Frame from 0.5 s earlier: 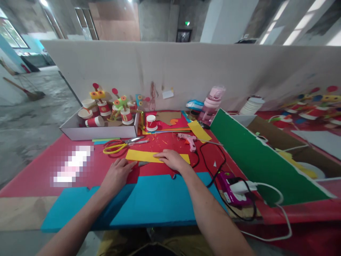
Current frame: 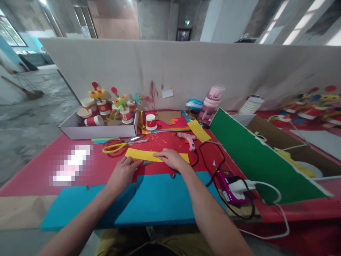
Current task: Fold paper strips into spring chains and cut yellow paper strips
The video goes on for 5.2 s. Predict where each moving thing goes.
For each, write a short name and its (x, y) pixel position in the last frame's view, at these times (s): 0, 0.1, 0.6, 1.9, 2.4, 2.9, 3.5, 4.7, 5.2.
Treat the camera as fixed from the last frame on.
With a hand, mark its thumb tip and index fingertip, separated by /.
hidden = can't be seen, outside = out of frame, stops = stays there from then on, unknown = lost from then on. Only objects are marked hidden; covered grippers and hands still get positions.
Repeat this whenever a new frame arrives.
yellow paper strip: (157, 156) (157, 157) (152, 156) (152, 155) (151, 154) (152, 154) (150, 155) stops
red utility knife: (142, 164) (141, 165) (137, 163) (142, 163) (142, 163) (146, 163) (151, 165) (161, 167) (160, 165)
left hand: (135, 167)/(141, 161) (134, 167)/(140, 161) (132, 165)/(137, 159) (133, 167)/(140, 161) (133, 167)/(140, 160) (138, 167)/(145, 160) (144, 167)/(151, 161) (154, 169)/(161, 162) (151, 168)/(158, 162)
right hand: (159, 156)/(153, 154) (158, 157)/(152, 154) (165, 159)/(159, 154) (165, 158)/(160, 153) (165, 158)/(160, 153) (165, 158)/(160, 153) (166, 157)/(160, 153) (175, 157)/(167, 156) (177, 158)/(172, 154)

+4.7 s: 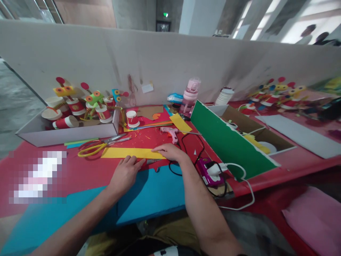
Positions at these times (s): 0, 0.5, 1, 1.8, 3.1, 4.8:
red utility knife: (145, 163) (144, 161) (149, 161) (134, 147) hidden (121, 138)
left hand: (138, 166)/(146, 158) (135, 166)/(142, 158) (141, 165)/(148, 157) (132, 152)/(138, 147) (127, 137)/(132, 136) (137, 148)/(137, 145)
right hand: (159, 151)/(152, 151) (162, 152)/(156, 149) (161, 153)/(154, 149) (161, 137)/(157, 137) (149, 134)/(132, 128) (118, 167)/(118, 140)

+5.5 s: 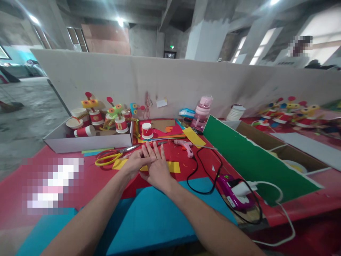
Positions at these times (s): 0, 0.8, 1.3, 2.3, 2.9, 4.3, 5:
left hand: (156, 158)/(154, 156) (135, 137)/(142, 143) (139, 143)/(141, 146) (142, 147)/(141, 148) (142, 145)/(141, 148) unknown
right hand: (140, 172)/(143, 146) (141, 169)/(141, 143) (147, 161)/(150, 160) (153, 155)/(163, 162) (157, 151)/(156, 137) (136, 181)/(135, 153) (175, 161)/(169, 148)

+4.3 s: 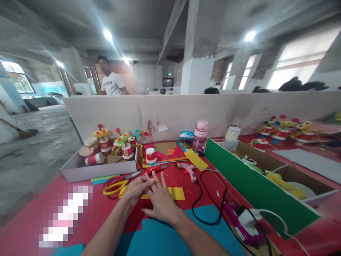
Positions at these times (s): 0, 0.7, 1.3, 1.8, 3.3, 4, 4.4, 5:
yellow paper strip: (151, 193) (156, 194) (156, 199) (156, 199) (156, 197) (156, 197) (153, 188) (139, 168)
right hand: (142, 211)/(141, 181) (179, 188)/(172, 175) (163, 197)/(160, 196) (162, 198)/(160, 200) (164, 198)/(162, 200) (163, 196)/(161, 197) (162, 184)/(160, 188) (163, 185)/(162, 168)

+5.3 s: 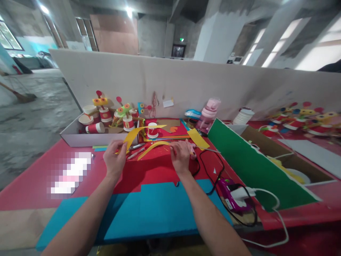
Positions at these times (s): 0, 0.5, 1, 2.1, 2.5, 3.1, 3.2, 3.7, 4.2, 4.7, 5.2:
yellow paper strip: (139, 130) (152, 142) (152, 144) (133, 144) (151, 150) (152, 166) (153, 165) (150, 167) stops
yellow paper strip: (160, 143) (150, 148) (149, 154) (154, 152) stops
left hand: (126, 144)/(126, 144) (131, 148)/(133, 148) (131, 148)/(133, 147) (123, 144)/(125, 143) (136, 153)/(141, 151) (147, 170)/(145, 174) (146, 170)/(145, 173) (137, 168)/(137, 170) (139, 166)/(134, 170) stops
right hand: (169, 148)/(166, 147) (162, 147)/(160, 147) (162, 152)/(161, 153) (163, 157)/(157, 150) (160, 157)/(156, 138) (154, 171)/(153, 168) (158, 168)/(157, 168) (161, 167)/(161, 167) (158, 166)/(162, 166) stops

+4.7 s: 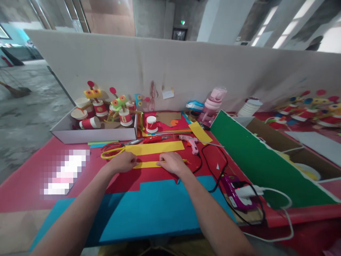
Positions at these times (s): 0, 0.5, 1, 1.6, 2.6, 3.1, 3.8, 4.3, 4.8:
left hand: (137, 162)/(133, 167) (137, 162)/(133, 166) (137, 162)/(134, 166) (145, 160)/(143, 161) (154, 169)/(155, 169) (154, 170)/(161, 164) stops
right hand: (156, 163)/(162, 164) (157, 162)/(161, 163) (156, 162)/(161, 163) (157, 162)/(161, 163) (174, 160)/(177, 164) (175, 159)/(179, 162) (174, 158)/(179, 161) (178, 159)/(180, 161) (182, 158)/(184, 156)

